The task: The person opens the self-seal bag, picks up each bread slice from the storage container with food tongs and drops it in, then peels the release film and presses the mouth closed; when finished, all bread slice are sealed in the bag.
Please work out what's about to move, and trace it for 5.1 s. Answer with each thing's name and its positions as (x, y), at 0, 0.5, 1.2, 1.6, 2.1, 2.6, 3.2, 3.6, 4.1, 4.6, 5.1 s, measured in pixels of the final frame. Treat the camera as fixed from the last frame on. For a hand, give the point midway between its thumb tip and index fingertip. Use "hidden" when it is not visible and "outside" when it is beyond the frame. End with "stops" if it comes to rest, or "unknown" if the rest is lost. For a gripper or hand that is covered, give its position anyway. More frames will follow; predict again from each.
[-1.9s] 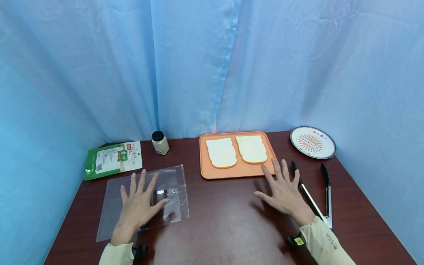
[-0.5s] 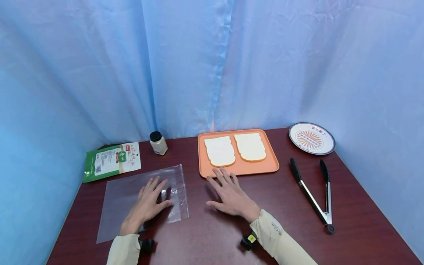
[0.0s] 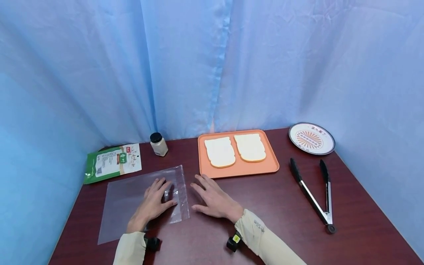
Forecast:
right hand: (195, 194) (188, 192) (185, 189) (185, 189) unknown

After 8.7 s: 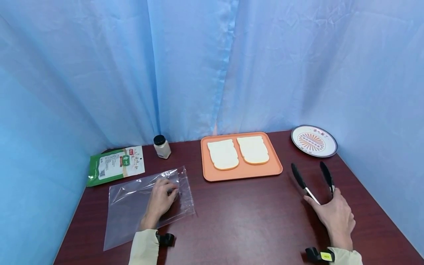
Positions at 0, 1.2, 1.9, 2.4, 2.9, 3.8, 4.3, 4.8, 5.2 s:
metal tongs with black tips: (323, 199) (285, 189) (273, 184) (272, 183) (274, 183) (277, 184) (284, 187) (287, 188) (279, 192)
white bread slice: (254, 150) (254, 150) (254, 150) (254, 150) (253, 150) (256, 148) (257, 150) (255, 152) (240, 157)
right hand: (322, 190) (282, 178) (272, 174) (270, 174) (271, 174) (275, 175) (280, 179) (284, 182) (275, 187)

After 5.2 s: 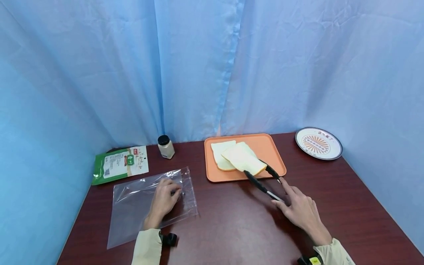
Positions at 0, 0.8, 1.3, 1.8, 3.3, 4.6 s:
metal tongs with black tips: (283, 194) (259, 199) (255, 203) (254, 205) (241, 202) (228, 201)
white bread slice: (244, 158) (215, 181) (208, 190) (208, 192) (198, 196) (185, 201)
right hand: (279, 188) (258, 199) (252, 203) (251, 204) (243, 202) (229, 200)

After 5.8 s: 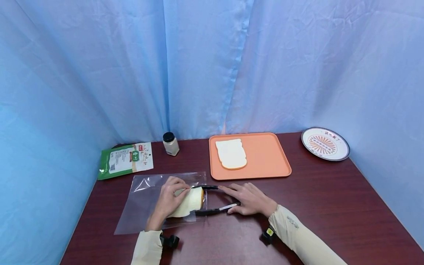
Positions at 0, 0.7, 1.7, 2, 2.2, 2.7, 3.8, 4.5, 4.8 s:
metal tongs with black tips: (225, 199) (223, 197) (220, 200) (219, 199) (219, 199) (216, 199) stops
white bread slice: (182, 201) (181, 199) (178, 202) (176, 202) (176, 202) (173, 202) stops
right hand: (226, 199) (224, 197) (222, 200) (220, 199) (220, 199) (218, 199) stops

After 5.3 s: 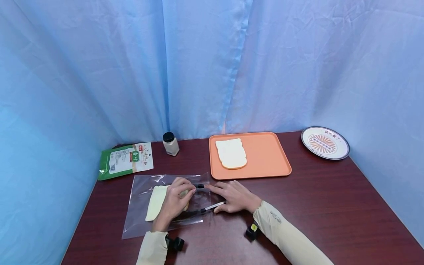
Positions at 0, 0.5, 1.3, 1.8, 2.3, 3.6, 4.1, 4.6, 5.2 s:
metal tongs with black tips: (211, 197) (213, 197) (210, 197) (213, 198) (211, 197) (211, 194) (215, 194) (229, 195) (252, 188)
right hand: (212, 198) (214, 198) (212, 197) (213, 200) (212, 198) (212, 195) (216, 195) (230, 195) (251, 188)

